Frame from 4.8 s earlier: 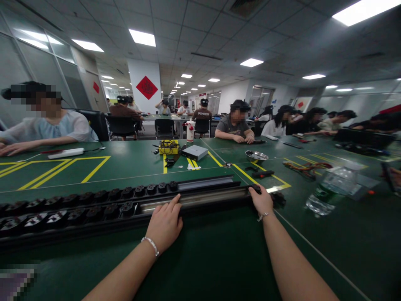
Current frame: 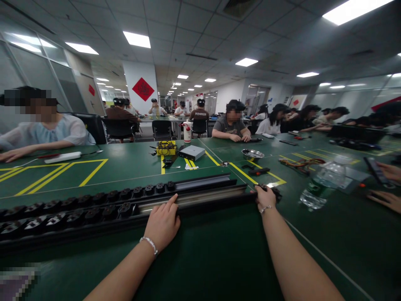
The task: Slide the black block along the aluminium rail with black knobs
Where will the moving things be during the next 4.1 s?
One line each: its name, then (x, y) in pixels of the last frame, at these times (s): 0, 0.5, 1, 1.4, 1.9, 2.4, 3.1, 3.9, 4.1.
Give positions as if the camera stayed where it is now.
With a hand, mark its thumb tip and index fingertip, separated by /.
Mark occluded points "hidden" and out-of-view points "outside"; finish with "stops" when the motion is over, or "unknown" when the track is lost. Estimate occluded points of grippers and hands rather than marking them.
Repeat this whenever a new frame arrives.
black round socket block: (263, 189) (268, 187) (288, 204) (271, 195) (285, 214) stops
left hand: (175, 217)/(178, 212) (176, 217)/(179, 209) (176, 217)/(180, 207) (174, 217)/(178, 202) (129, 233)/(125, 207) (129, 225)/(127, 204) (128, 229)/(127, 210) stops
right hand: (254, 185)/(257, 183) (261, 185)/(264, 184) (283, 204)/(285, 203) (270, 195)/(274, 187) (132, 208)/(133, 194) (124, 209)/(128, 204) stops

